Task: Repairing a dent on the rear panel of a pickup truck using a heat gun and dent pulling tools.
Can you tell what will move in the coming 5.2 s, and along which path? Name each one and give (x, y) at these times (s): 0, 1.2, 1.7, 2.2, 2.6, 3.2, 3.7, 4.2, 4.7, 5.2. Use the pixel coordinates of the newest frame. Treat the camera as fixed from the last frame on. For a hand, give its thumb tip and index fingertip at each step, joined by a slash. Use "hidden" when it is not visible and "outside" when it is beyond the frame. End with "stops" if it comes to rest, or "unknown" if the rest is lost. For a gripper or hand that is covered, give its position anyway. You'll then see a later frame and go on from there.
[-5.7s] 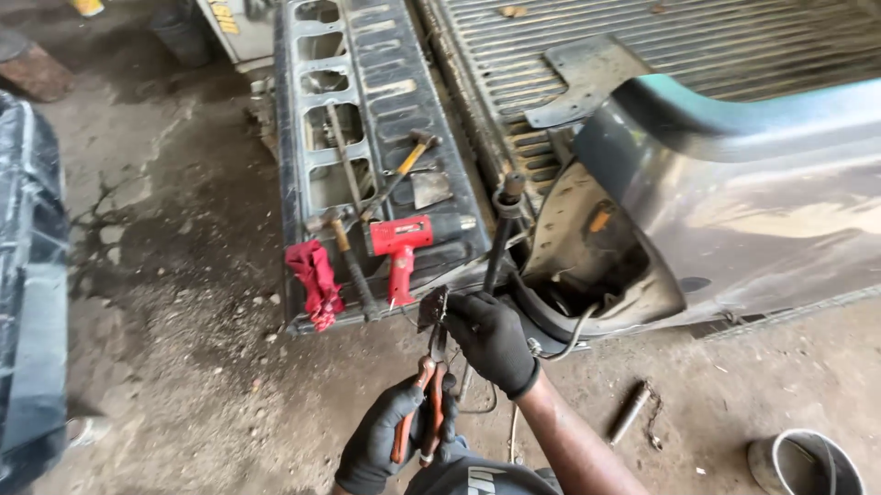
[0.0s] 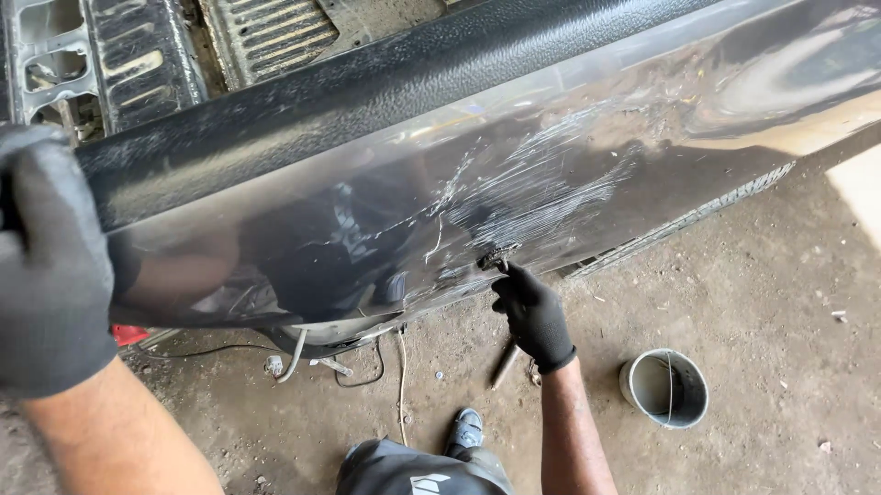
square metal dent pulling tab: (497, 256) (562, 232) stops
red cloth rag: hidden outside (101, 394) (207, 419) outside (724, 440) (745, 310) (708, 300) (728, 302) (699, 295)
left hand: (28, 190)/(52, 175) (102, 325)/(89, 304) unknown

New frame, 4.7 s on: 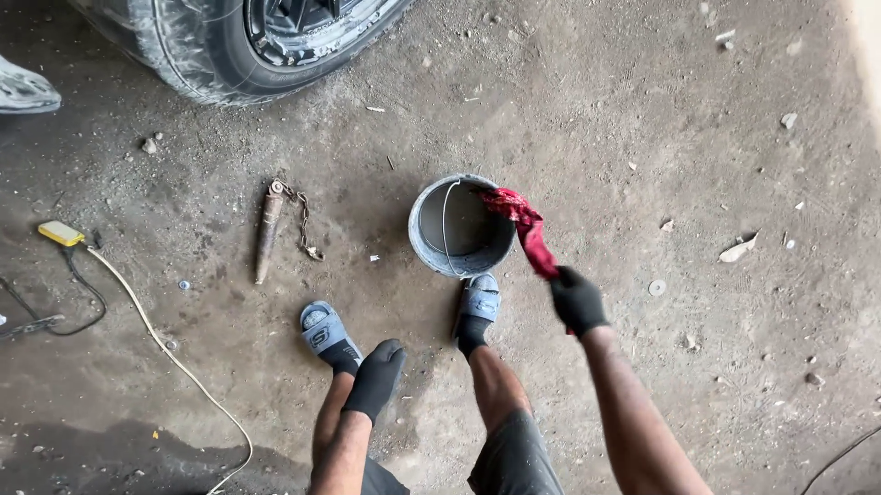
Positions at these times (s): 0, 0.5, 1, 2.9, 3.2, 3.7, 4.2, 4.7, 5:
red cloth rag: (524, 227) (471, 234) (490, 237) (414, 386) outside outside outside outside outside
left hand: (403, 354)/(400, 346) (364, 393)/(362, 384) (361, 409)/(359, 398) unknown
right hand: (551, 279)/(552, 270) (508, 265)/(510, 259) (523, 243)/(530, 228) (422, 343)/(414, 332) (194, 444)/(217, 415) (102, 449)/(127, 442) (14, 447)/(40, 414) outside outside

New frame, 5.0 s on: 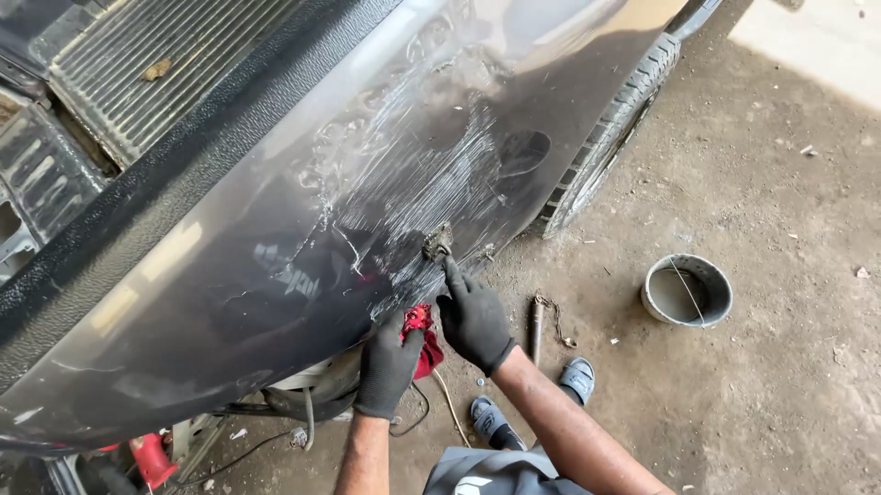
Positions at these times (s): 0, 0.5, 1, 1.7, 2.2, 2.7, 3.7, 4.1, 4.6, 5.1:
red cloth rag: (421, 338) (413, 361) (412, 362) (409, 360) (407, 374) (431, 365) (429, 348) (431, 328) (435, 326) (424, 284)
left hand: (416, 327)/(412, 315) (413, 346)/(413, 333) (413, 348)/(410, 337) (409, 349)/(405, 328) (406, 355)/(403, 336) (429, 348)/(425, 336) (422, 332)/(422, 323) (415, 311)/(415, 287) (431, 328)/(423, 317) (424, 292)/(415, 276)
right hand: (443, 299)/(449, 257) (430, 295)/(439, 246) (429, 296)/(438, 253) (441, 263)/(441, 243) (456, 243)/(444, 257) (446, 243)/(435, 259) (432, 259)/(430, 275) (455, 282)/(437, 284) (440, 294)/(435, 285) (419, 254)/(431, 254)

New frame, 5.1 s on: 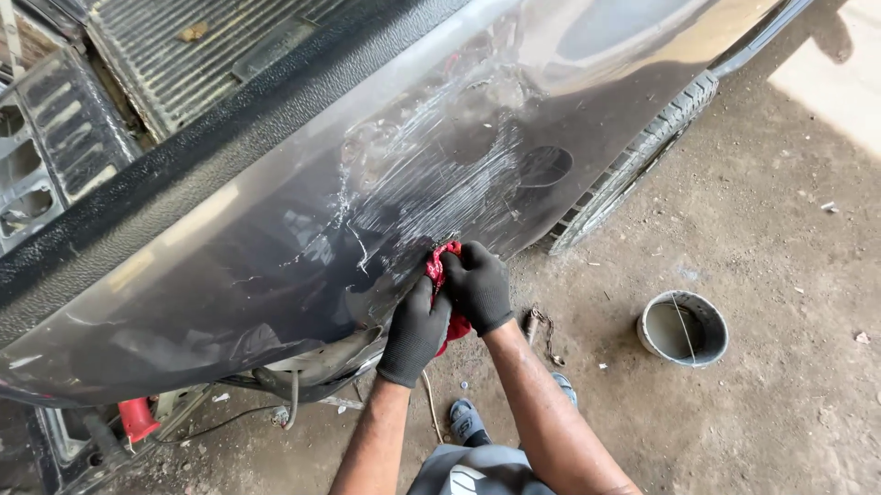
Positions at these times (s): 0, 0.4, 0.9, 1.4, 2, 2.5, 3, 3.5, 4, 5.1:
red cloth rag: (446, 286) (446, 304) (441, 384) (442, 385) (435, 358) (440, 368) (441, 323) (435, 325) (430, 323) (427, 352)
left hand: (445, 294)/(438, 277) (449, 299)/(445, 284) (445, 357)/(450, 352) (447, 364)/(448, 361) (435, 344)/(439, 344) (444, 354)/(446, 346) (435, 327)/(434, 291) (447, 316)/(434, 286) (426, 307)/(420, 297) (428, 340)/(422, 316)
right hand: (446, 256)/(457, 257) (447, 262)/(451, 261) (446, 290)/(459, 238) (443, 278)/(457, 237) (488, 263)/(476, 260) (467, 311)/(443, 326) (453, 314)/(442, 314) (454, 306)/(442, 300) (443, 301)/(436, 307) (447, 267)/(464, 264)

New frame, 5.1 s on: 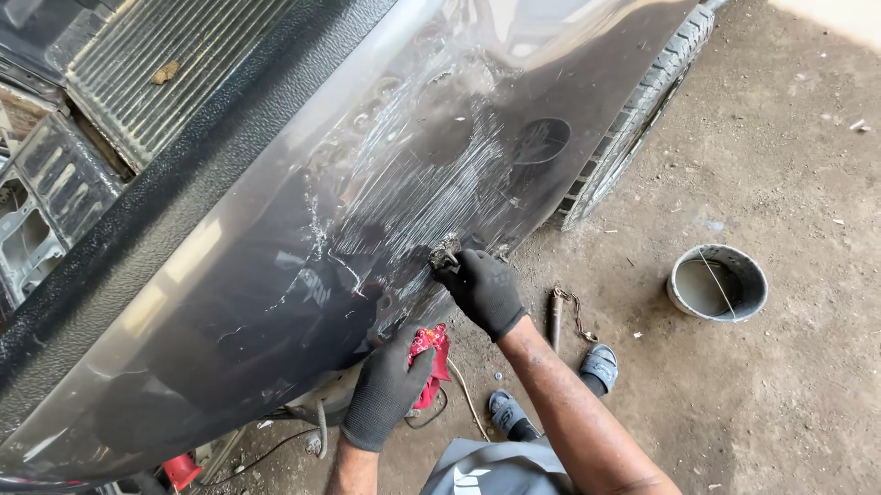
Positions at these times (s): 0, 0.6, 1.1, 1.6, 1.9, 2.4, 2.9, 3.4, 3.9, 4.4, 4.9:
red cloth rag: (431, 363) (429, 364) (429, 367) (429, 369) (428, 369) (434, 377) (434, 373) (435, 376) (428, 383) (430, 390) (424, 391)
left hand: (430, 351)/(421, 327) (430, 353)/(421, 332) (433, 356)/(423, 334) (434, 359)/(425, 346) (432, 359)/(425, 341) (436, 362)/(431, 345) (439, 357)/(436, 344) (437, 361)/(431, 352) (433, 367)/(427, 355) stops
right hand: (439, 274)/(457, 268) (435, 278)/(458, 272) (434, 274)/(450, 269) (436, 286)/(439, 241) (431, 282)/(438, 235) (455, 243)/(440, 263) (455, 247)/(430, 269) (441, 284)/(454, 246) (439, 287)/(456, 249) (423, 300)/(437, 257) (417, 298)/(425, 271)

